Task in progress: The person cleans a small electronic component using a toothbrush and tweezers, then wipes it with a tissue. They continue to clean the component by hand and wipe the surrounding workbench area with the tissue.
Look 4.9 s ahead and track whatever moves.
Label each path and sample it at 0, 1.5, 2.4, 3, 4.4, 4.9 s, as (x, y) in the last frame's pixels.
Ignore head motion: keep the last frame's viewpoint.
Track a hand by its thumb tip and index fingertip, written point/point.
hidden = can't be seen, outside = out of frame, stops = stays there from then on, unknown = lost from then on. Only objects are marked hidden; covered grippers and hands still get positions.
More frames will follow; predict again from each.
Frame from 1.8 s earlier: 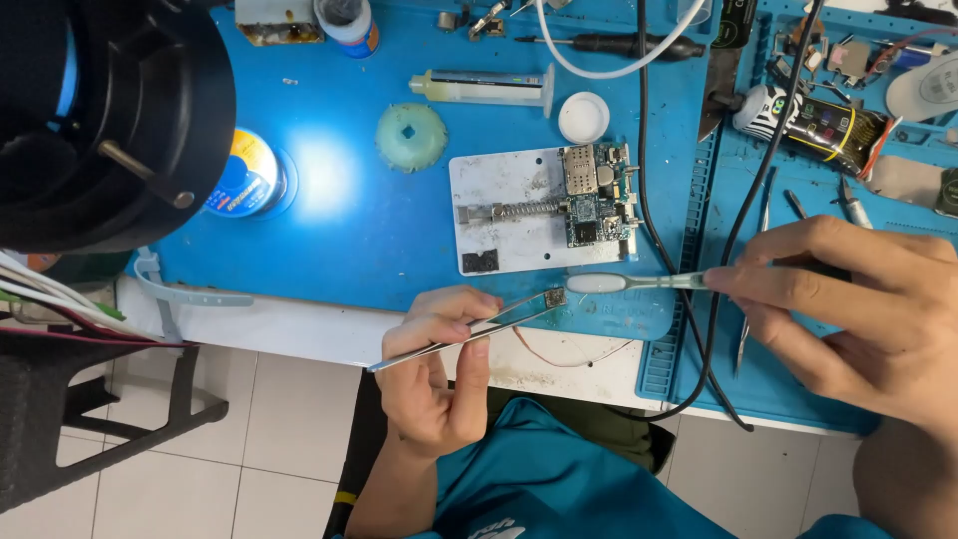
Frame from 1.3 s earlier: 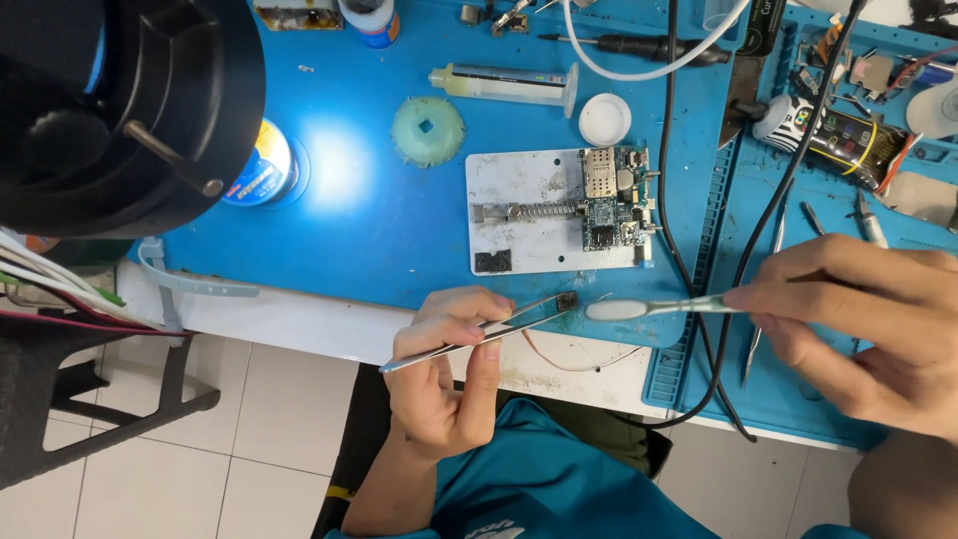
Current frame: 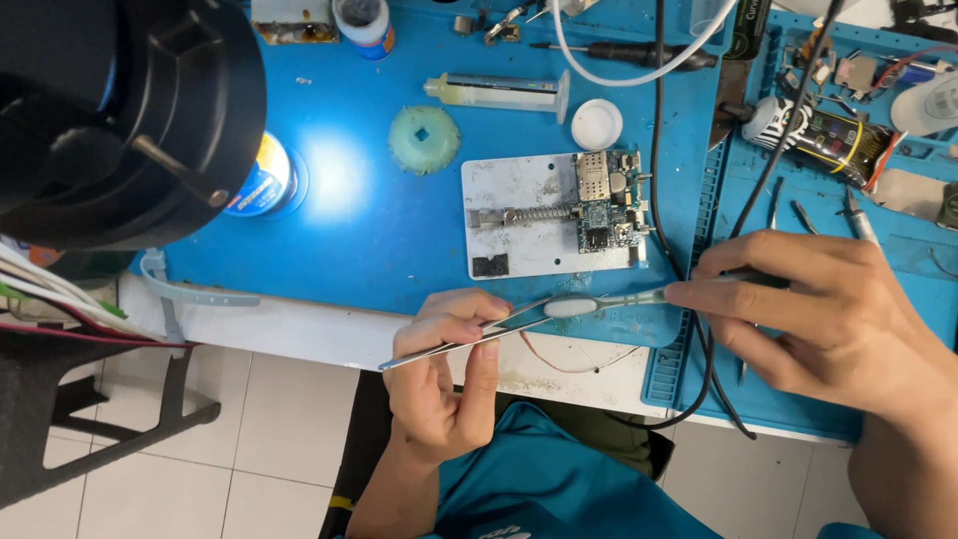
green and white toothbrush: (668, 295) (692, 289) (779, 291) (686, 290) (728, 268) (676, 291)
metal tweezers: (473, 337) (471, 340) (473, 339) (472, 340) (451, 343) (459, 337)
left hand: (484, 342)/(470, 336) (488, 345)/(469, 339) (484, 346)/(464, 339) (485, 347)/(469, 335) (465, 352)/(443, 341) (470, 345)/(453, 335)
right hand: (715, 311)/(672, 297) (749, 297)/(702, 291) (841, 313)/(788, 288) (732, 308)/(697, 296) (776, 285)/(747, 264) (721, 307)/(688, 300)

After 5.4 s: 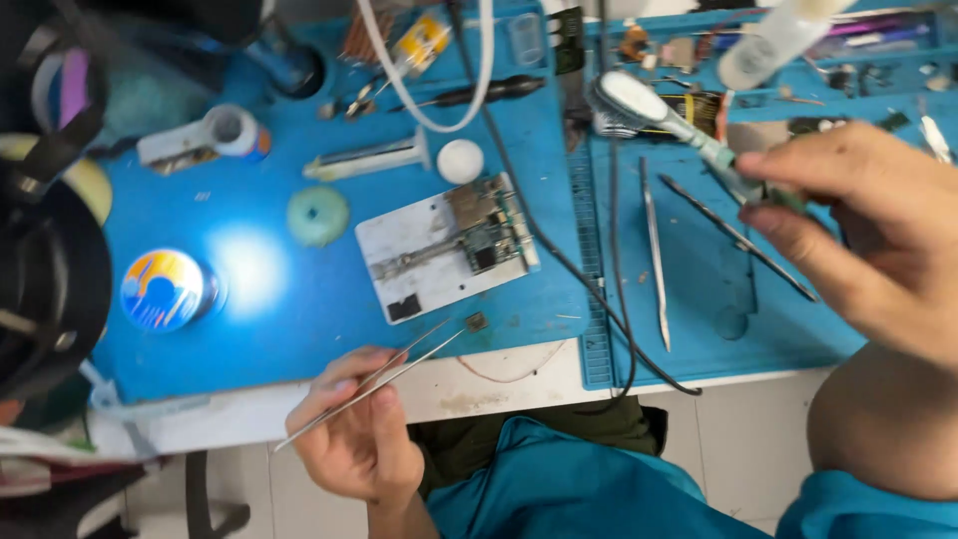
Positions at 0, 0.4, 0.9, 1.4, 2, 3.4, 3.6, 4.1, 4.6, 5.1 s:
green and white toothbrush: (713, 153) (712, 256) (721, 263) stops
metal tweezers: (371, 385) (364, 394) (358, 390) (356, 394) (340, 396) (329, 397) (328, 397) (323, 395) (238, 387) (284, 204)
crumpled white tissue: hidden hidden hidden hidden (456, 314) (515, 312) (514, 301) (520, 316) (523, 286) (525, 254)
left hand: (385, 389)/(351, 387) (367, 391)/(339, 388) (366, 395)/(335, 386) (370, 396)/(337, 389) (357, 397)/(319, 392) (350, 397)/(312, 392) (351, 396)/(313, 391) (343, 395)/(308, 392) (274, 383)/(182, 339) (285, 252)/(285, 248)
right hand: (763, 220)/(746, 156) (742, 298)/(742, 271) unknown

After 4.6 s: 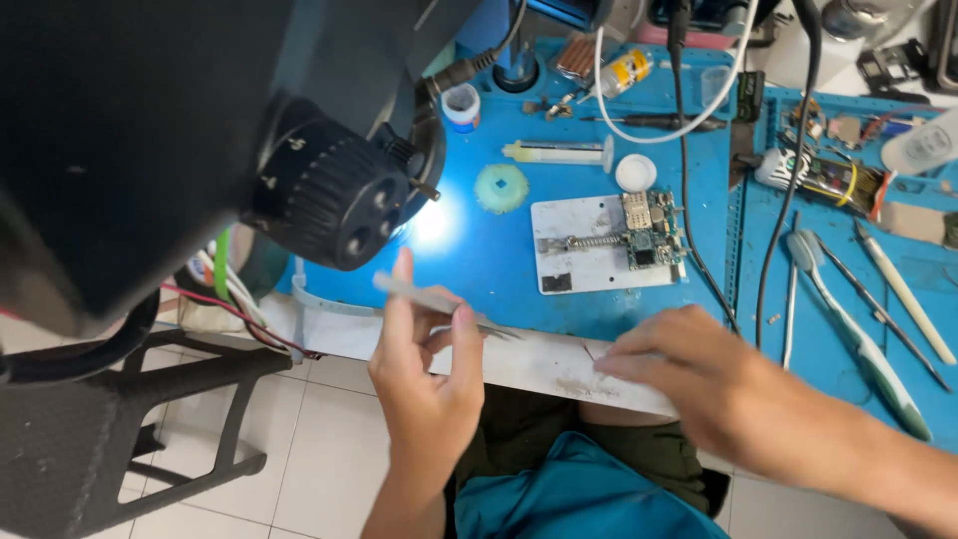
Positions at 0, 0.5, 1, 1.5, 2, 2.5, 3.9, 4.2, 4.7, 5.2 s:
metal tweezers: (443, 305) (482, 178) (458, 210) stops
crumpled white tissue: (690, 293) (703, 266) (726, 267) (745, 261) (752, 256) (779, 238) (766, 240) (767, 248) (761, 235) (768, 245)
left hand: (466, 312)/(408, 256) (468, 216)/(466, 214) (722, 196)/(714, 166) (748, 228)/(768, 178) (737, 221)/(749, 182) (740, 222)/(744, 183) (775, 292)/(753, 129) (780, 312)/(767, 153) (765, 252)/(765, 184) (747, 215)/(748, 198)
right hand: (671, 368)/(605, 354) (699, 222)/(685, 205) (719, 221)/(696, 204) (749, 206)/(748, 187) (743, 212)/(746, 189) (795, 177)/(789, 162) (757, 218)/(737, 179) (745, 242)/(746, 216) (751, 232)/(743, 198) (762, 212)/(730, 202)

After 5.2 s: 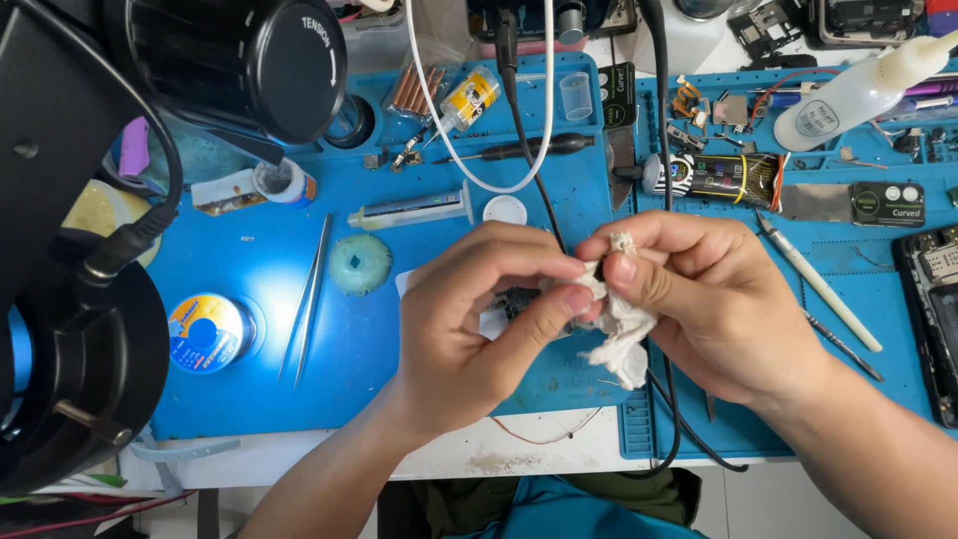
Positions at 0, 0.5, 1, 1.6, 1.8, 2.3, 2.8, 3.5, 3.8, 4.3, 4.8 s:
small square chip: hidden (581, 282) (585, 271) (575, 268) (575, 269) (570, 267) (579, 274) hidden hidden hidden (602, 272)
crumpled white tissue: (621, 317) (625, 324) (626, 316) (631, 302) (628, 302) (615, 305) (599, 316) (604, 323) (612, 328) stops
left hand: (583, 296)/(579, 275) (564, 288)/(590, 267) (585, 291)/(590, 251) (589, 282)/(585, 245) (588, 288)/(580, 240) (586, 290)/(569, 237) (590, 291)/(577, 245) (583, 288)/(593, 258) (600, 321)/(594, 264) (613, 350)/(599, 269) (588, 331)/(588, 272)
right hand: (617, 266)/(583, 255) (602, 287)/(602, 258) (615, 261)/(592, 234) (623, 247)/(612, 221) (631, 237)/(609, 221) (628, 255)/(591, 211) (612, 281)/(582, 239) (598, 296)/(576, 242) (610, 292)/(581, 242) (617, 289)/(585, 245) (620, 312)/(609, 241)

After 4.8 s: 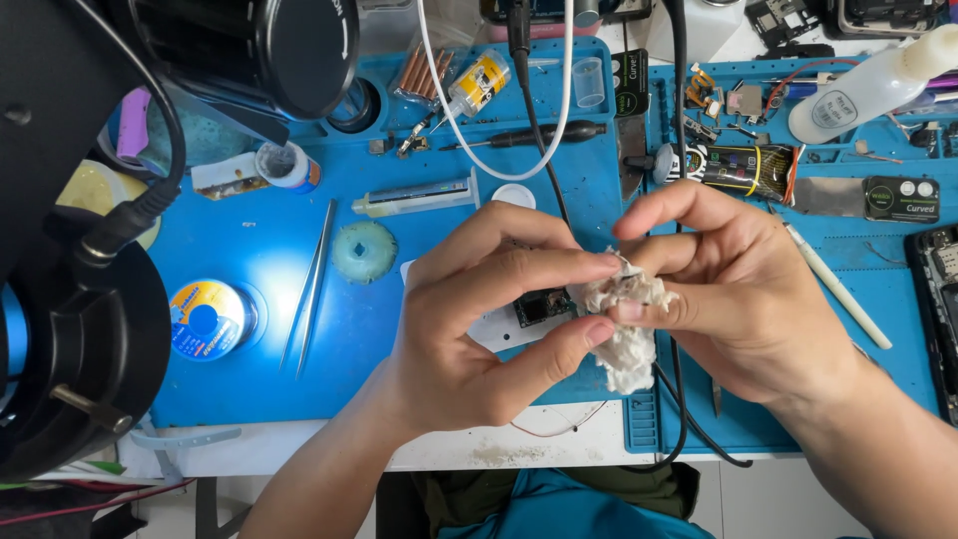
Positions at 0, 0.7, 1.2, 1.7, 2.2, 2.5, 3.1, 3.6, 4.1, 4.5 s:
small square chip: (617, 264) (605, 280) (595, 284) (587, 288) (577, 270) (567, 268) (573, 280) (602, 289) (599, 290) (597, 282)
crumpled white tissue: (627, 325) (610, 320) (609, 317) (613, 312) (659, 307) (638, 300) (656, 316) (646, 340) stops
left hand: (602, 324)/(605, 263) (607, 308)/(614, 252) (589, 291)/(604, 263) (590, 293)/(599, 272) (576, 293)/(576, 253) (569, 282)/(563, 259) (581, 297)/(592, 295) (588, 299)/(587, 303) (612, 318)/(591, 269) (599, 304)/(593, 260)
right hand: (633, 306)/(622, 233) (635, 275)/(605, 196) (622, 278)/(612, 209) (615, 287)/(632, 240) (643, 250)/(627, 228) (641, 258)/(610, 233) (660, 270)/(608, 275) (618, 302)/(605, 283) (625, 284)/(608, 306) (625, 286)/(599, 294)

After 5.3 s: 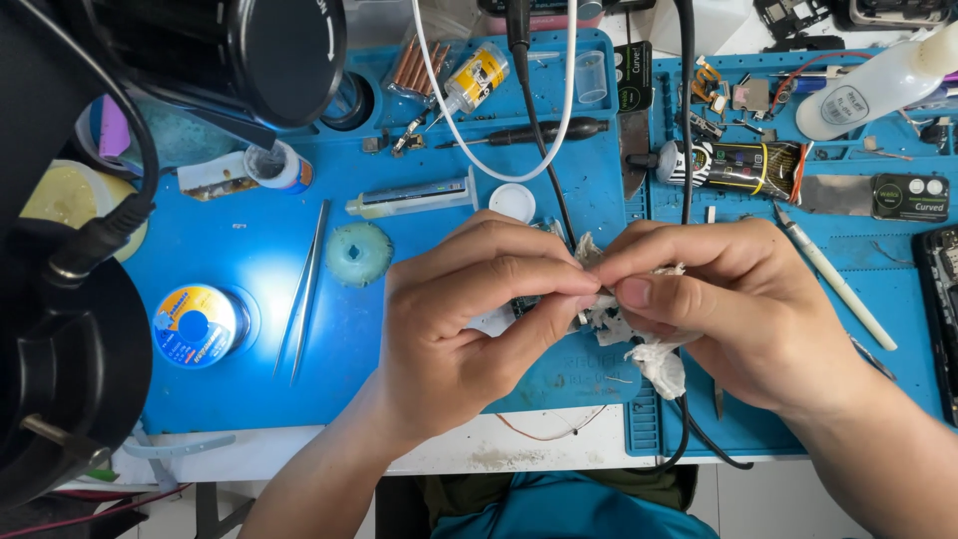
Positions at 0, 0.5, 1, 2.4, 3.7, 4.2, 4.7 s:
small square chip: (603, 290) (589, 285) (587, 296) (578, 295) (627, 262) (628, 277) (617, 278)
crumpled white tissue: (647, 341) (645, 334) (654, 338) (652, 308) (684, 269) (686, 282) (669, 313)
left hand: (588, 289)/(592, 284) (579, 291)/(577, 280) (590, 310)/(592, 301) (582, 316)/(557, 318) (550, 279)/(562, 262) (541, 287)/(554, 305) (613, 328)/(608, 260)
right hand: (632, 286)/(588, 274) (618, 304)/(598, 270) (614, 310)/(603, 281) (587, 343)/(592, 281) (622, 291)/(646, 241) (623, 292)/(641, 264) (635, 266)/(629, 263)

